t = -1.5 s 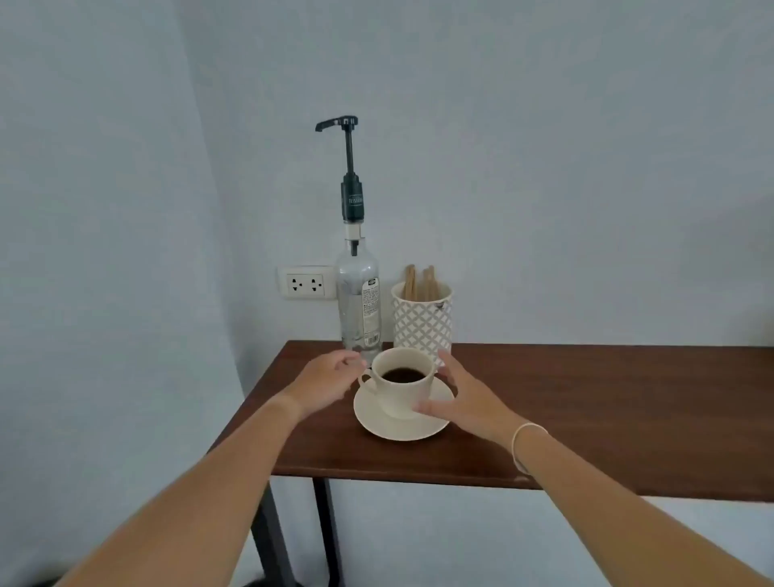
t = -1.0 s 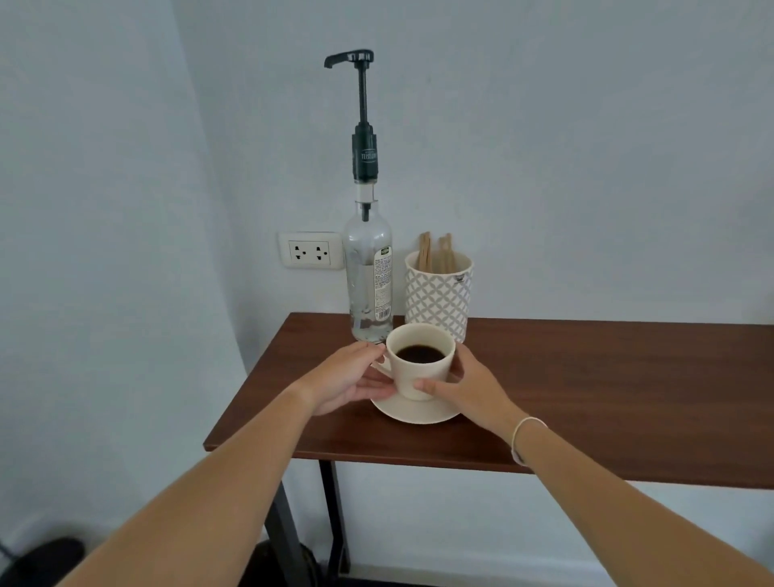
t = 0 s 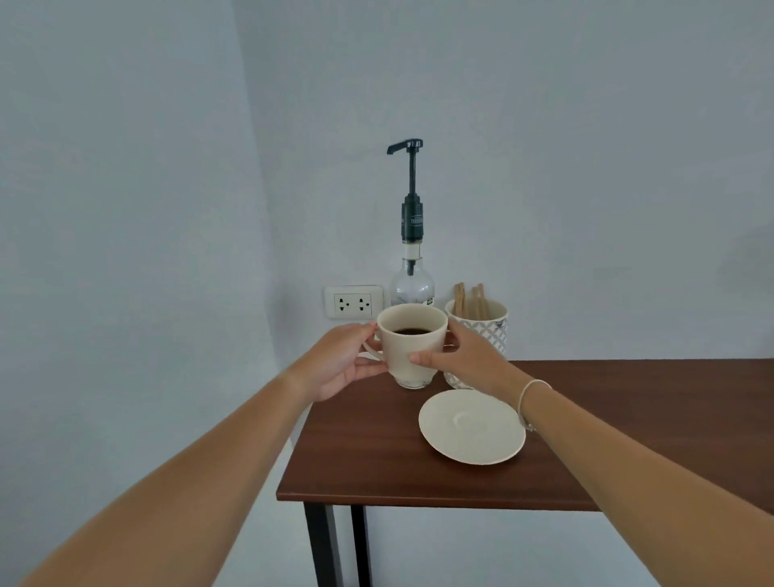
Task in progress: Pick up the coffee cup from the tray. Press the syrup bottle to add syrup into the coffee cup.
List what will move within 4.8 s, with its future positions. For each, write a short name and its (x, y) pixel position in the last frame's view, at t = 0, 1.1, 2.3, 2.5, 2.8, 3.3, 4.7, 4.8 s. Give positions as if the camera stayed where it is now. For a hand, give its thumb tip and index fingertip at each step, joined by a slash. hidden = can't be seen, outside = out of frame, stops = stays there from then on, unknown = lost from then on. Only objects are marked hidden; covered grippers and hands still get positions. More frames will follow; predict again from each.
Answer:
cream coffee cup: (412, 344) (392, 210) (373, 195) (373, 198) (374, 200) (378, 193) (375, 204) (376, 206)
dark green syrup pump head: (409, 145) (409, 145) (392, 157) (392, 162) (393, 165) (396, 153) (393, 167) (393, 169)
left hand: (379, 325)/(394, 334) (352, 194)/(353, 210) (337, 177)/(336, 190) (338, 179)/(336, 192) (338, 183)/(336, 196) (343, 176)/(341, 189) (340, 188)/(337, 200) (341, 190)/(337, 203)
right hand: (405, 359)/(416, 322) (410, 123)/(415, 141) (392, 149)/(399, 153) (394, 152)/(403, 157) (395, 156)/(401, 160) (396, 146)/(398, 153) (396, 159)/(400, 162) (397, 160)/(398, 161)

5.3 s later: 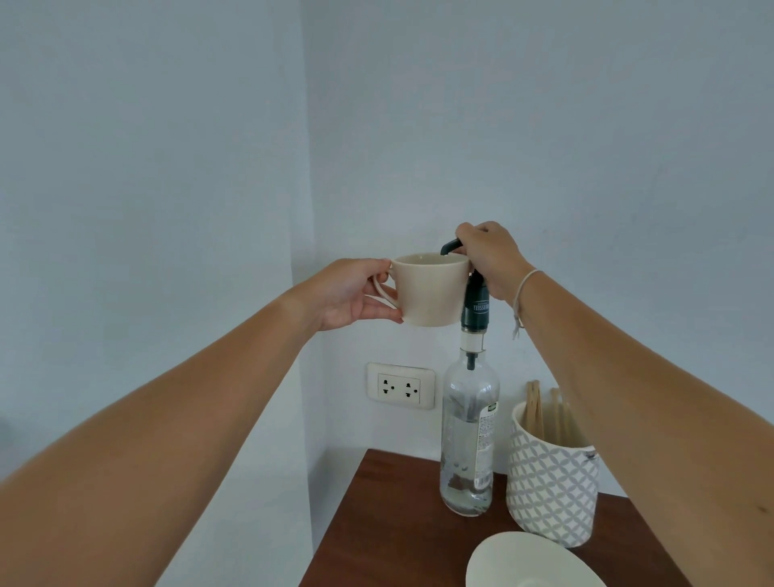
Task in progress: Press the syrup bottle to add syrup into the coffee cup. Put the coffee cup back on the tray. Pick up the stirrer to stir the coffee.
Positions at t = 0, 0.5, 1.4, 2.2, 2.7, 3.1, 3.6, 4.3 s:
cream coffee cup: (431, 289) (437, 284) (500, 438) (554, 562) (550, 575) stops
wooden stirrer: hidden hidden hidden hidden hidden hidden (567, 409) (600, 372)
dark green syrup pump head: (457, 243) (469, 220) (474, 218) hidden hidden hidden hidden hidden
left hand: (390, 266)/(384, 284) (395, 264)/(389, 280) (454, 405)/(459, 427) (503, 519)/(522, 537) (499, 533)/(516, 546) (497, 537)/(512, 548) (499, 539)/(515, 552) (497, 540)/(507, 548)
right hand: (460, 234)/(462, 239) (474, 203)/(468, 231) (514, 480)/(518, 418) outside/(577, 540) outside/(574, 549) (639, 478)/(614, 457) (555, 389)/(587, 411) (621, 318)/(629, 336)

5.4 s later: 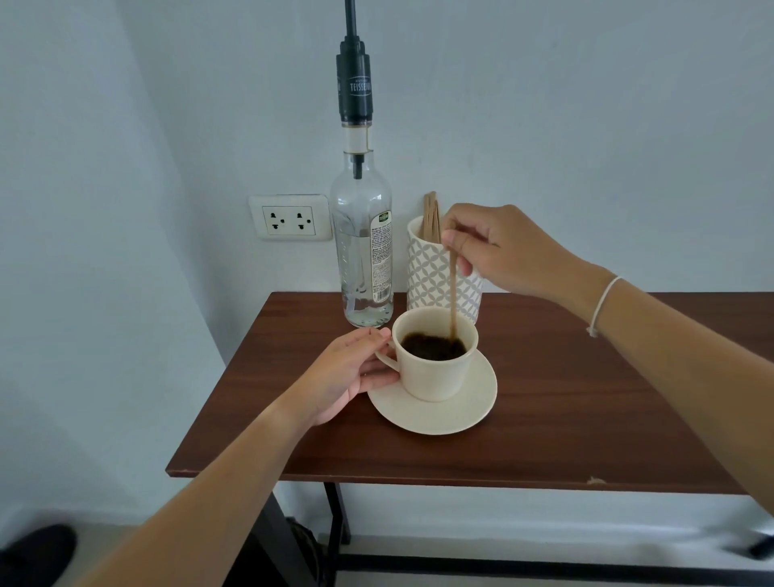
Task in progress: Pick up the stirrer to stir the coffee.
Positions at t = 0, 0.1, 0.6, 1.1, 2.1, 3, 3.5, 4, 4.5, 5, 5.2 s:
wooden stirrer: (453, 284) (449, 297) (431, 297) (417, 292) (437, 280) (446, 283) (448, 291) stops
right hand: (444, 232)/(448, 252) (437, 239)/(443, 260) (424, 245)/(430, 267) (416, 240)/(417, 262) (428, 228)/(432, 250) (433, 227)/(439, 245) (431, 228)/(437, 246) (430, 226)/(439, 247) (437, 226)/(447, 248) (458, 206)/(456, 236) (464, 200)/(462, 232)

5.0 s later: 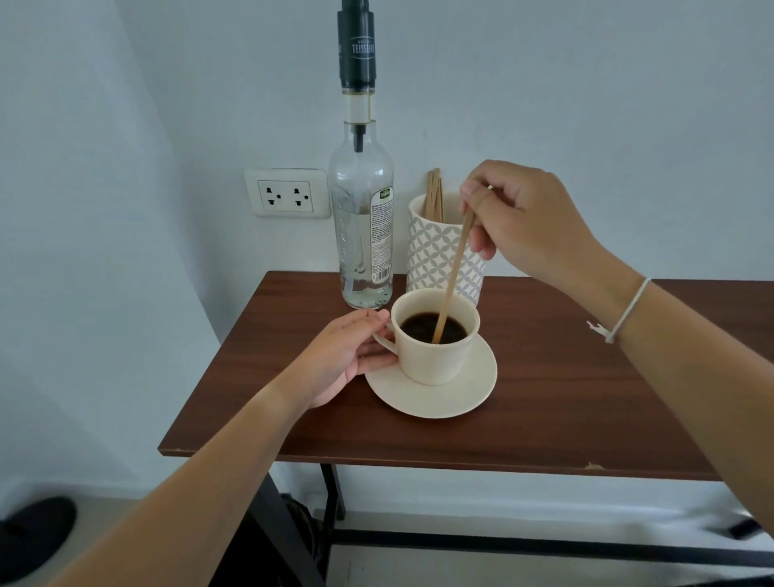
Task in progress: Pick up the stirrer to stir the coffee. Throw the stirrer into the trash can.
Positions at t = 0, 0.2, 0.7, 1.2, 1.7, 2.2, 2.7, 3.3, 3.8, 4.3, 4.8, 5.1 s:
wooden stirrer: (455, 271) (455, 269) (470, 267) (473, 270) (474, 271) (476, 273) (479, 274) (489, 253) (489, 251) (351, 233) (118, 341) (96, 411)
left hand: (387, 315)/(399, 324) (387, 315)/(400, 326) (388, 314)/(400, 323) (387, 315)/(403, 321) (389, 314)/(403, 321) (388, 314)/(401, 321) (389, 314)/(402, 323) (381, 309)/(393, 317) (344, 308)/(354, 315) (170, 267)/(179, 260) (75, 297)/(102, 260) (101, 297)/(134, 268)
right hand: (465, 181)/(462, 212) (472, 174)/(469, 209) (493, 172)/(489, 207) (502, 178)/(494, 212) (509, 180)/(498, 211) (514, 183)/(501, 214) (515, 188)/(503, 219) (541, 154)/(529, 188) (538, 156)/(528, 187) (422, 145)/(405, 168) (154, 271)/(140, 296) (107, 358)/(121, 373)

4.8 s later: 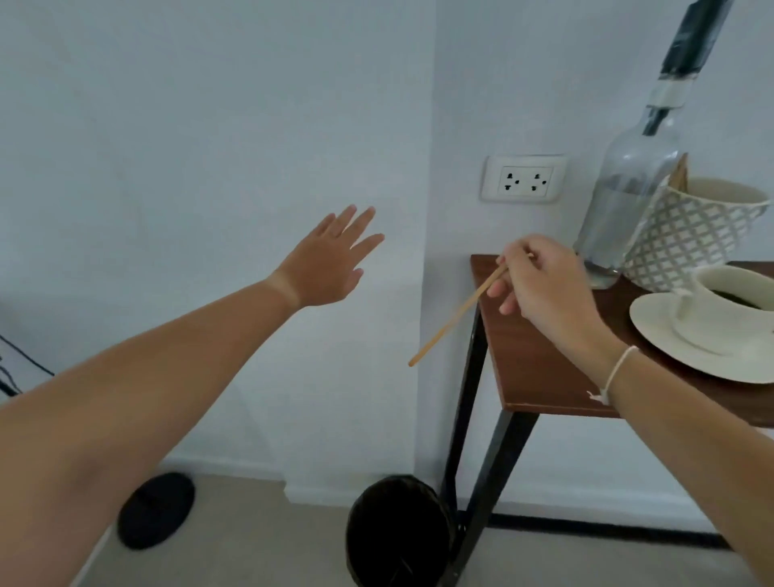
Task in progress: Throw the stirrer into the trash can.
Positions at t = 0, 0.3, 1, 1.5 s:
wooden stirrer: (466, 306) (408, 373) (400, 461) hidden
left hand: (352, 273)/(369, 240) (357, 275)/(387, 248) (357, 283)/(385, 251) (356, 286)/(384, 254)
right hand: (512, 243)/(498, 265) (419, 325)/(420, 340) (407, 429)/(409, 446) (396, 389)/(399, 395)

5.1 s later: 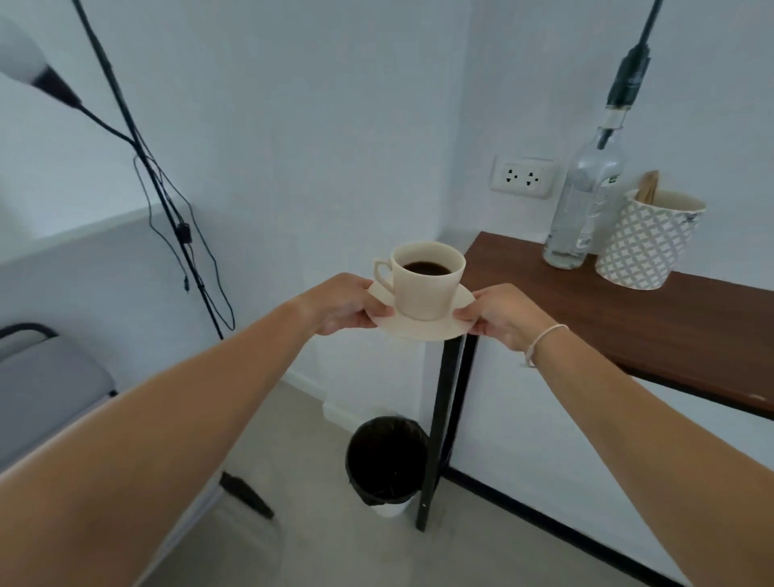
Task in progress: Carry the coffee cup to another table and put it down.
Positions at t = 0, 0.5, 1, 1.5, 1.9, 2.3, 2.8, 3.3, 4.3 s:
cream coffee cup: (426, 280) (115, 377) outside outside outside outside outside outside outside
cream saucer: (421, 309) (133, 412) outside outside outside outside outside outside outside
left hand: (390, 316)/(400, 302) (63, 443)/(98, 407) outside outside outside outside outside outside outside
right hand: (451, 319)/(452, 308) (174, 416)/(185, 393) outside outside outside outside outside outside outside

